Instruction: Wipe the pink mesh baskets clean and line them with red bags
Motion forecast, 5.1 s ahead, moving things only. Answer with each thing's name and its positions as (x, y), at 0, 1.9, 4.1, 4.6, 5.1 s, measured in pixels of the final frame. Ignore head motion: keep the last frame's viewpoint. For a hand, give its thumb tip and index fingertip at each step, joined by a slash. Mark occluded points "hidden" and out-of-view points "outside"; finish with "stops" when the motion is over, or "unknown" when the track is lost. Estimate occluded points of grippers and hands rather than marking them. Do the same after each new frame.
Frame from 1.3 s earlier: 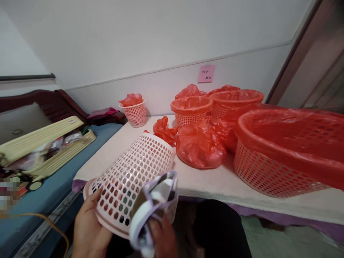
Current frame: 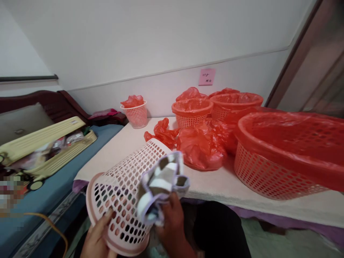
pink mesh basket: (129, 195) hidden hidden (109, 176) (109, 164)
brown and white striped cloth: (161, 186) hidden (175, 193) (168, 190) (166, 180)

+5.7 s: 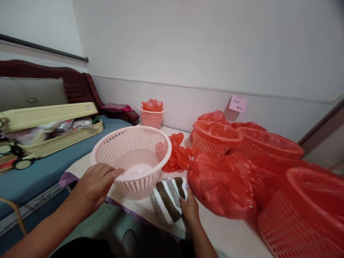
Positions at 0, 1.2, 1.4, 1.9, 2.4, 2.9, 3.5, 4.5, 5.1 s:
pink mesh basket: (133, 161) (136, 165) (136, 165) (138, 167) (139, 167) (137, 165) (134, 163) (132, 159) (139, 165)
brown and white striped cloth: (170, 199) (184, 209) (198, 225) (236, 238) (223, 241) (196, 220) (192, 208) (191, 223) (191, 223)
red plastic bag: (178, 153) (178, 153) (178, 153) (178, 153) (178, 153) (178, 153) (178, 153) hidden (192, 140)
left hand: (113, 179)/(125, 172) (120, 171)/(126, 168) (120, 171)/(125, 168) (121, 174)/(125, 169) (122, 173)/(125, 171) (121, 173)/(125, 171) (120, 174)/(126, 173) (119, 178)/(122, 179) (115, 176)/(118, 181)
right hand: (182, 197)/(183, 186) (199, 211)/(196, 201) (216, 218)/(212, 208) (256, 231)/(259, 233) (230, 231)/(224, 222) (210, 209)/(211, 205) (178, 211)/(176, 200) unknown

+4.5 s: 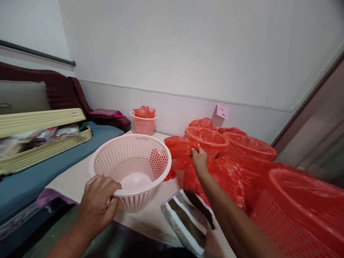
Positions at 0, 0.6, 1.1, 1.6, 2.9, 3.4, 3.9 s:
pink mesh basket: (132, 171) (140, 177) (149, 192) (134, 207) (144, 215) stops
red plastic bag: hidden (191, 149) hidden hidden (166, 144) (166, 168) (155, 181)
left hand: (117, 192)/(120, 193) (112, 190)/(116, 196) (119, 188)/(123, 193) (111, 186)/(114, 189) (140, 143)/(141, 145) unknown

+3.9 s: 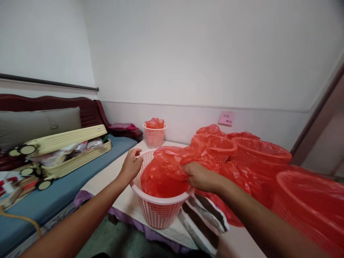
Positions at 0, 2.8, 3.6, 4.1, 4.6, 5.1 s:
red plastic bag: (168, 172) (158, 188) (160, 173) (162, 172) (160, 181) (161, 177)
left hand: (145, 153)/(143, 150) (171, 197)/(167, 194) (132, 189)/(138, 184) (130, 184)/(135, 180) (130, 169)/(125, 176) (130, 172)/(128, 175)
right hand: (183, 174)/(185, 179) (173, 216)/(174, 212) (189, 195)/(180, 179) (182, 204)/(176, 196) (179, 219)/(170, 209) (185, 211)/(178, 203)

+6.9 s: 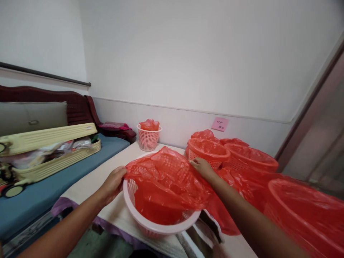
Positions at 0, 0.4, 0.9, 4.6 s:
left hand: (134, 171)/(132, 174) (130, 168)/(128, 169) (159, 154)/(158, 151) (136, 154)/(136, 159)
right hand: (190, 161)/(192, 166) (186, 163)/(187, 166) (183, 158)/(182, 159) (183, 165)/(183, 169)

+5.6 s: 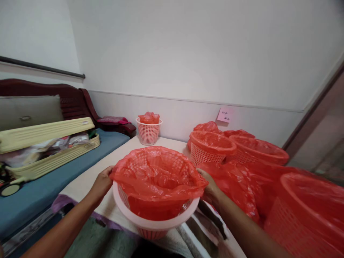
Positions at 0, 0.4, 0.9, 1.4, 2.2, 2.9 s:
left hand: (124, 172)/(123, 168) (127, 188)/(130, 169) (151, 227)/(153, 196) (156, 213)/(159, 207) (168, 199)/(162, 206) (159, 214)/(161, 212)
right hand: (188, 173)/(188, 173) (205, 183)/(203, 169) (204, 194)/(202, 191) (203, 201)/(200, 198) (200, 201)/(197, 202) (197, 204)/(193, 199)

